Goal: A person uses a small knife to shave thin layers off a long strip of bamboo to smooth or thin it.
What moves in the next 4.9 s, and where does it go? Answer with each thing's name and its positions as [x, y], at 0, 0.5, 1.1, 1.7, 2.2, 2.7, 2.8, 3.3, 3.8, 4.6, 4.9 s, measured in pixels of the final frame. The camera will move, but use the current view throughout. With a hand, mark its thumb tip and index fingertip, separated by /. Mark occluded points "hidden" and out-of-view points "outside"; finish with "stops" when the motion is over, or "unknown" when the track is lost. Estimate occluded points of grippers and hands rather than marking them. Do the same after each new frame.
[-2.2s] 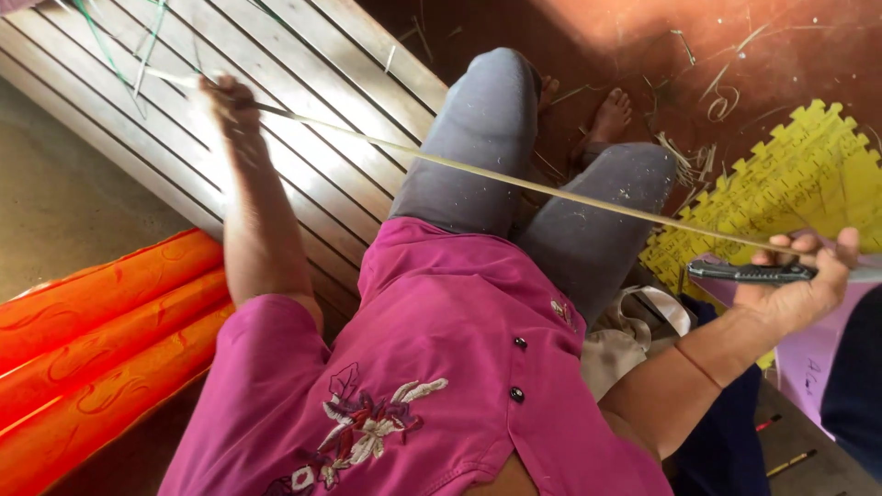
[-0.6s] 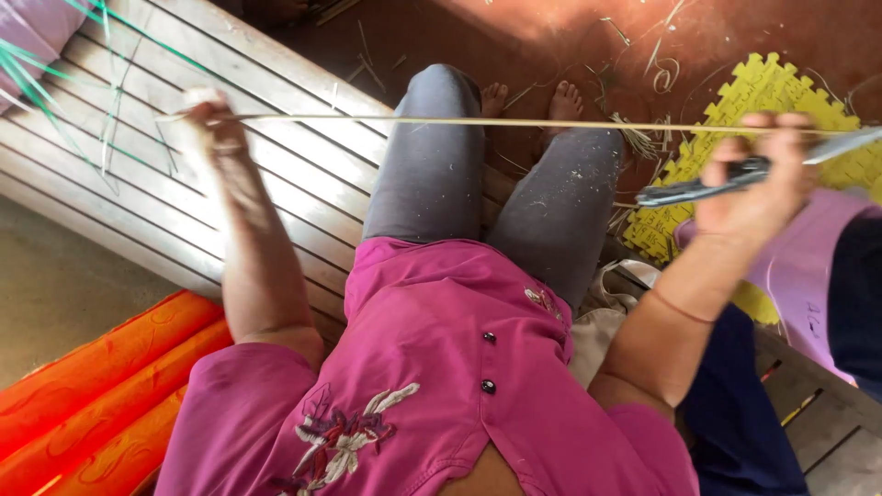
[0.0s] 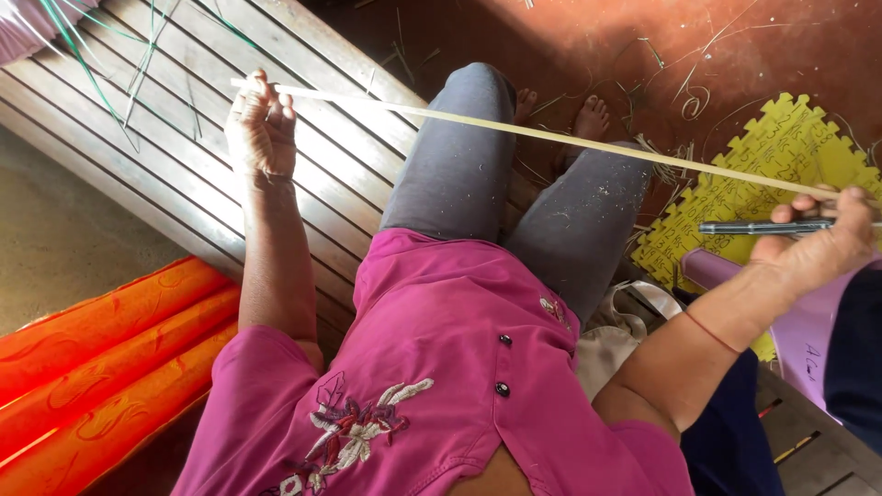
long thin bamboo strip: [565, 139] [673, 183] [669, 169] [667, 175] [642, 180] [615, 194] [604, 196] [570, 208] [548, 207] [615, 189] [592, 203]
folding knife with dark handle: [806, 226] outside [607, 214] [598, 218] [597, 214] [596, 213] [598, 212] [599, 210] [603, 206] [597, 210] [609, 208]
left hand: [264, 82]/[263, 72] [416, 203]/[428, 191] [581, 199]/[572, 205] [576, 202]/[569, 207] [541, 215]/[539, 221] [495, 235]/[494, 242] [479, 239]/[480, 246] [420, 259]/[412, 268] [389, 265]/[383, 267] [532, 209]/[525, 218] [469, 229]/[461, 246]
right hand: [848, 197]/[850, 196] outside [592, 211]/[610, 202] [589, 208]/[602, 203] [591, 206]/[602, 201] [591, 207]/[602, 203] [592, 206]/[603, 202] [599, 207]/[605, 203] [604, 203]/[609, 198] [591, 203]/[601, 201] [611, 207]/[614, 202]

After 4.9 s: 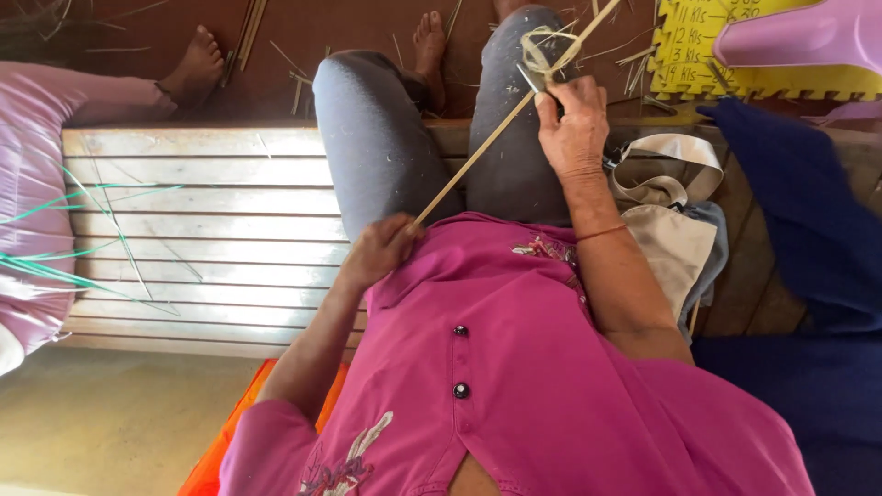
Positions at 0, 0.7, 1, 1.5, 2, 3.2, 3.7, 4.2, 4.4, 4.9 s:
long thin bamboo strip: [515, 112] [560, 46] [556, 48] [533, 75] [512, 100] [539, 62] [586, 70] [609, 40] [603, 17] [549, 73]
folding knife with dark handle: [546, 96] [541, 100] [541, 105] [541, 100] [536, 103] [604, 80] [619, 83] [641, 61] [585, 79] [568, 92]
left hand: [414, 224]/[423, 239] [501, 118]/[511, 103] [507, 108]/[511, 97] [465, 159]/[474, 147] [425, 216]/[433, 200] [375, 237]/[381, 224] [372, 226]/[377, 211] [350, 196]/[353, 182] [386, 188]/[386, 180] [397, 184]/[404, 172]
right hand: [546, 95]/[547, 86] [532, 100]/[542, 91] [529, 102]/[538, 92] [531, 99]/[540, 88] [527, 101]/[537, 90] [574, 50]/[576, 39] [628, 32]/[595, 57] [669, 18]/[630, 27] [601, 31]/[559, 50] [589, 40]/[546, 73]

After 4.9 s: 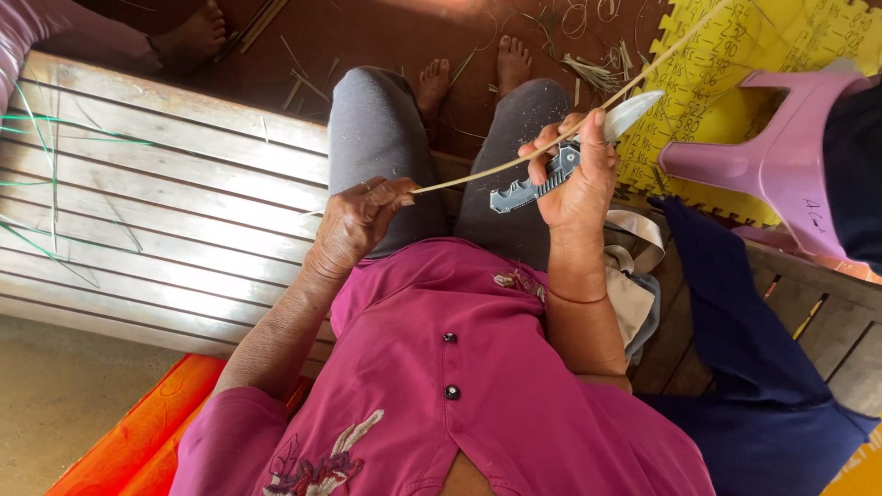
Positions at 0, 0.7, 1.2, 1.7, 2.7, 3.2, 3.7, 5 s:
long thin bamboo strip: [568, 132] [548, 126] [574, 111] [562, 115] [579, 83] [578, 87] [563, 103] [557, 111]
folding knife with dark handle: [579, 152] [546, 154] [668, 113] [573, 140] [582, 129] [545, 149] [543, 153] [539, 159]
left hand: [410, 193]/[418, 184] [416, 203]/[424, 194] [280, 224]/[296, 228] [433, 174]/[437, 168] [511, 137]/[508, 141] [520, 133]/[512, 135] [490, 159]/[490, 162] [500, 159]/[497, 161]
right hand: [604, 116]/[564, 132] [556, 119]/[525, 137] [692, 68]/[653, 71] [585, 105]/[552, 110] [571, 127]/[588, 117] [535, 145]/[542, 136] [531, 147]/[540, 138] [528, 153]/[536, 144]

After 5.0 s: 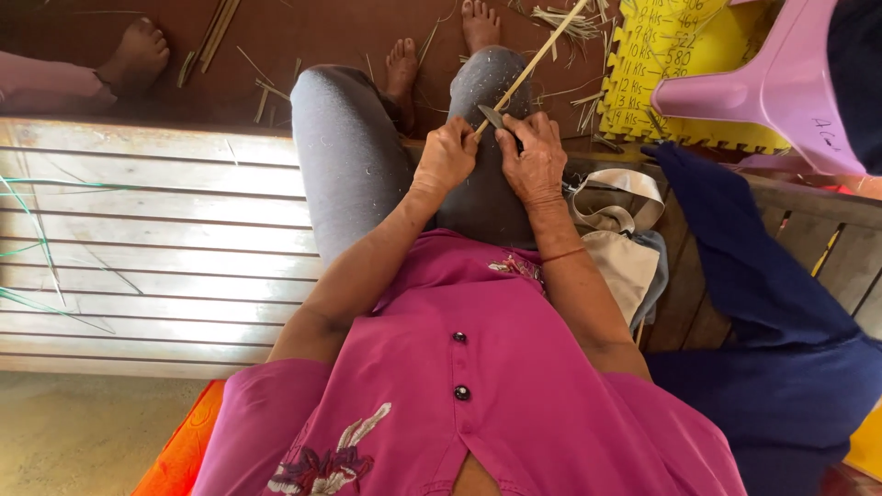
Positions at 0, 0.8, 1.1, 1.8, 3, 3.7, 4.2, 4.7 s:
long thin bamboo strip: [524, 74] [522, 83] [520, 86] [496, 117] [514, 92] [510, 102] [482, 133] [485, 113]
left hand: [473, 136]/[471, 139] [475, 137]/[468, 140] [475, 141]/[469, 142] [422, 207]/[415, 209] [445, 167]/[459, 148] [438, 175]/[452, 162] [385, 236]/[398, 222] [386, 210]/[399, 198]
right hand: [497, 128]/[504, 117] [490, 141]/[495, 129] [489, 136]/[495, 123] [501, 123]/[510, 111] [508, 122]/[511, 110] [507, 117]/[512, 104] stops

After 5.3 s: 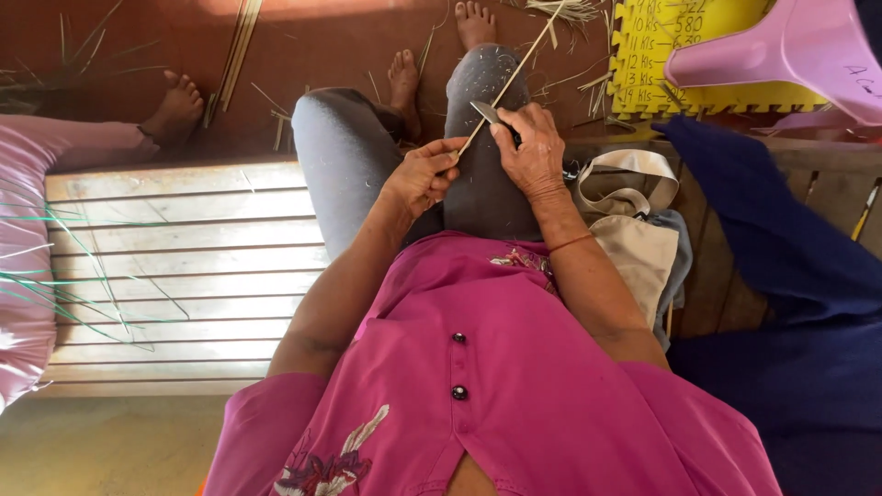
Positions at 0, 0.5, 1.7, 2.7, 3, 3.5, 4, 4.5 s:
long thin bamboo strip: [503, 91] [476, 129] [509, 83] [508, 93] [497, 108] [476, 132] [502, 95] [493, 109]
left hand: [457, 158]/[465, 142] [413, 222]/[423, 204] [469, 140]/[471, 139] [469, 152]/[467, 163] [448, 178]/[447, 189] [405, 226]/[408, 233] [469, 147]/[463, 148] [450, 175]/[442, 182]

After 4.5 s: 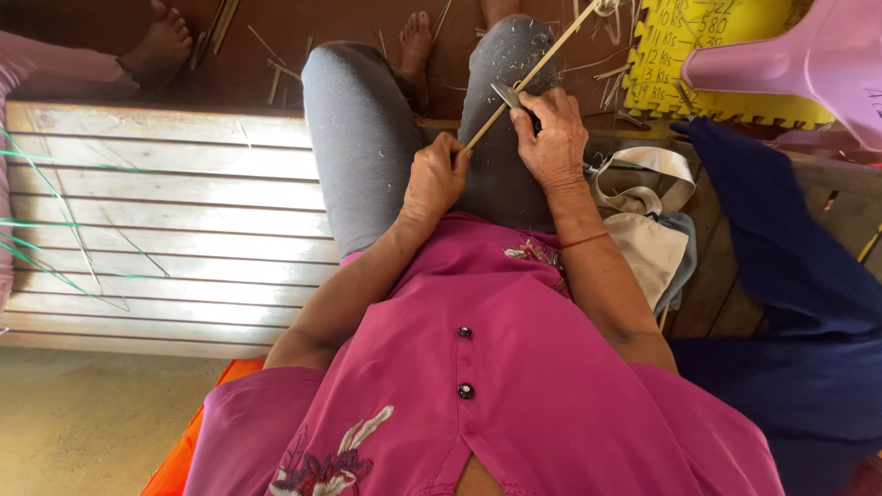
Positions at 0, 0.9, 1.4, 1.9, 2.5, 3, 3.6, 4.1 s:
long thin bamboo strip: [521, 85] [504, 108] [502, 106] [533, 62] [516, 86] [489, 119] [375, 228] [351, 193]
folding knife with dark handle: [525, 113] [527, 109] [528, 104] [529, 113] [528, 106] [528, 103] [531, 94] [561, 111]
left hand: [466, 152]/[457, 157] [436, 187]/[432, 191] [418, 200]/[418, 183] [498, 102]/[501, 94] [465, 152]/[472, 137] [403, 220]/[414, 208] [325, 275]/[337, 262] [356, 188]/[364, 179]
right hand: [515, 110]/[521, 96] [519, 105]/[523, 94] [522, 100]/[527, 89] [517, 106]/[524, 94] [514, 102]/[526, 90] [522, 100]/[524, 83] [529, 90]/[535, 81] [544, 97]/[558, 80]

